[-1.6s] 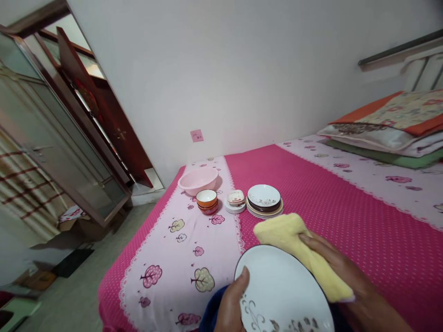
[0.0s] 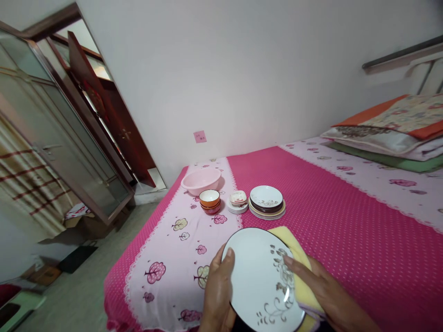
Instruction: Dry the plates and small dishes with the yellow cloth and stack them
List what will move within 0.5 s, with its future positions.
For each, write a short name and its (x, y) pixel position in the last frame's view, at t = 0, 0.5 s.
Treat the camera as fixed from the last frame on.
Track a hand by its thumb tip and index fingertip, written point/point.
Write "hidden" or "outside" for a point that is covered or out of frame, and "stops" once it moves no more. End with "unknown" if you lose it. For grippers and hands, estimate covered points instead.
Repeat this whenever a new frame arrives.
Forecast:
white plate with floral pattern: (264, 280) (255, 259)
yellow cloth: (300, 273) (289, 288)
left hand: (234, 246)/(230, 240) (229, 247)/(221, 242)
right hand: (284, 252)/(279, 247) (274, 265)/(272, 252)

